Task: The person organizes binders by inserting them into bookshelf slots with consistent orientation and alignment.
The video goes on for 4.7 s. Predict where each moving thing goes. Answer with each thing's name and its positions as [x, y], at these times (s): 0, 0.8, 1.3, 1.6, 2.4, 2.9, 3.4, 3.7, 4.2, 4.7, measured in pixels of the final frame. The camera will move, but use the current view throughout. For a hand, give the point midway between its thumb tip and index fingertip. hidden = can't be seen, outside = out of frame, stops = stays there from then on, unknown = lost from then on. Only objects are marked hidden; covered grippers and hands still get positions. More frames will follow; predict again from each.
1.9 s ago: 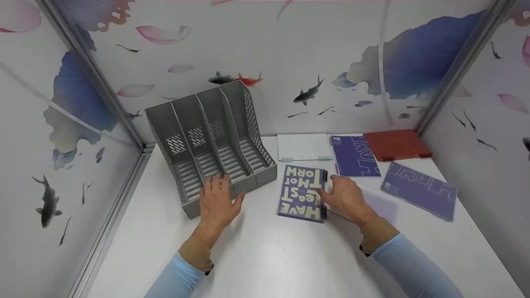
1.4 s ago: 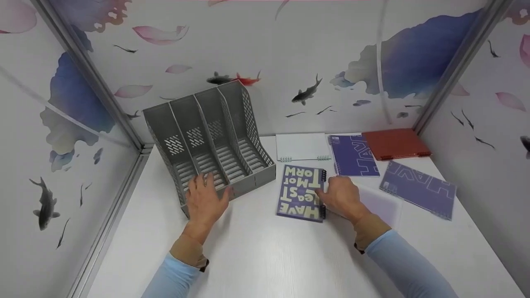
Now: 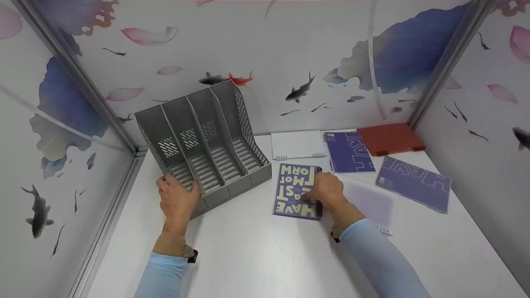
purple binder with bold yellow lettering: [298, 191] [297, 192] [297, 190] [297, 191] [293, 188] [292, 185] [293, 170] [292, 160] [287, 147] [278, 136]
left hand: [187, 178] [182, 182] [182, 186] [182, 188] [180, 192] stops
right hand: [313, 193] [313, 195] [312, 194] [310, 192] [305, 187] [306, 189] [306, 177] [304, 167] [298, 156] [289, 146]

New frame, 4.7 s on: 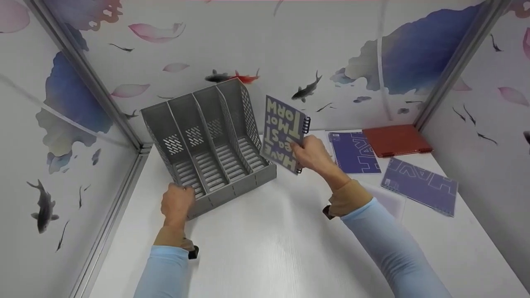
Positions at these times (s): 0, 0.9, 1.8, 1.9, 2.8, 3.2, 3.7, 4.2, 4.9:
purple binder with bold yellow lettering: [284, 135] [269, 129] [256, 128] [256, 128] [258, 137] stops
right hand: [295, 146] [278, 140] [267, 140] [267, 140] [269, 149] [269, 151] [272, 153] stops

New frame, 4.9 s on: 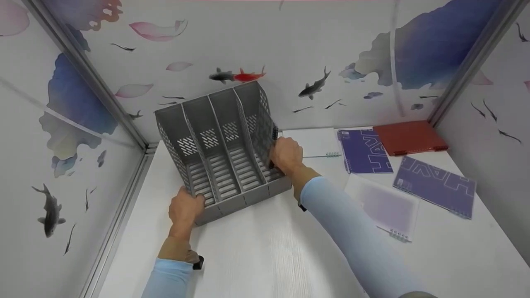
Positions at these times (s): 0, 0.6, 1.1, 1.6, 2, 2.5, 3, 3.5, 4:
translucent lilac binder: [381, 207] [381, 207] [381, 207] [381, 207] [381, 207] [381, 207] [381, 207] [367, 212] [366, 205]
right hand: [280, 152] [281, 156] [295, 154] [314, 158] [323, 165] [336, 175] [345, 188] [342, 198] [337, 200]

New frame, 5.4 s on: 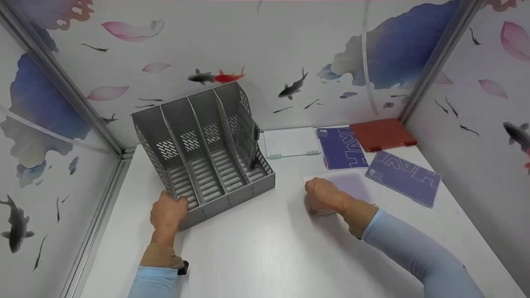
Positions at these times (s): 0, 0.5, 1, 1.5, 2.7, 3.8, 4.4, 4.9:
translucent lilac binder: [343, 190] [343, 191] [340, 192] [336, 193] [337, 187] [334, 174] [332, 171] [328, 164]
right hand: [315, 202] [317, 203] [321, 204] [357, 197] [363, 193] [360, 177] [352, 179] [350, 172]

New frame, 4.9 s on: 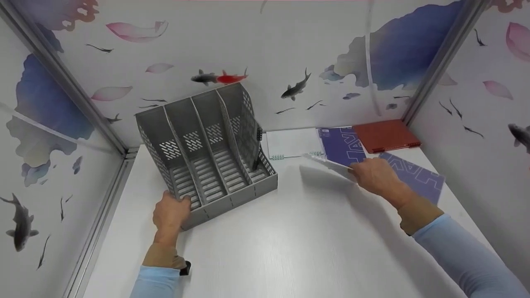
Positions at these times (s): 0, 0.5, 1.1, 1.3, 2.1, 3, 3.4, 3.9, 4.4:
translucent lilac binder: [331, 165] [329, 155] [319, 149] [316, 148] [293, 148] [269, 139] [264, 135] [259, 136] [255, 135]
right hand: [353, 173] [350, 166] [336, 166] [331, 168] [305, 169] [282, 161] [276, 161] [272, 160] [267, 157]

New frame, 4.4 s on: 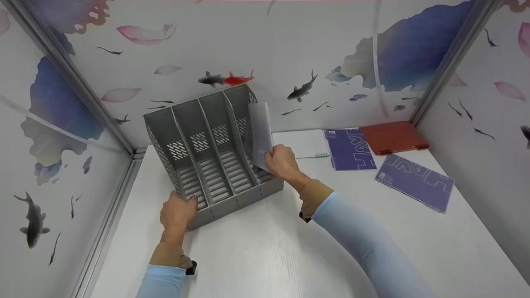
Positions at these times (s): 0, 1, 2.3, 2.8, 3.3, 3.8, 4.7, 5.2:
right hand: [273, 158] [266, 162] [266, 166] [262, 167] [264, 168] [274, 166] [297, 159] [308, 159]

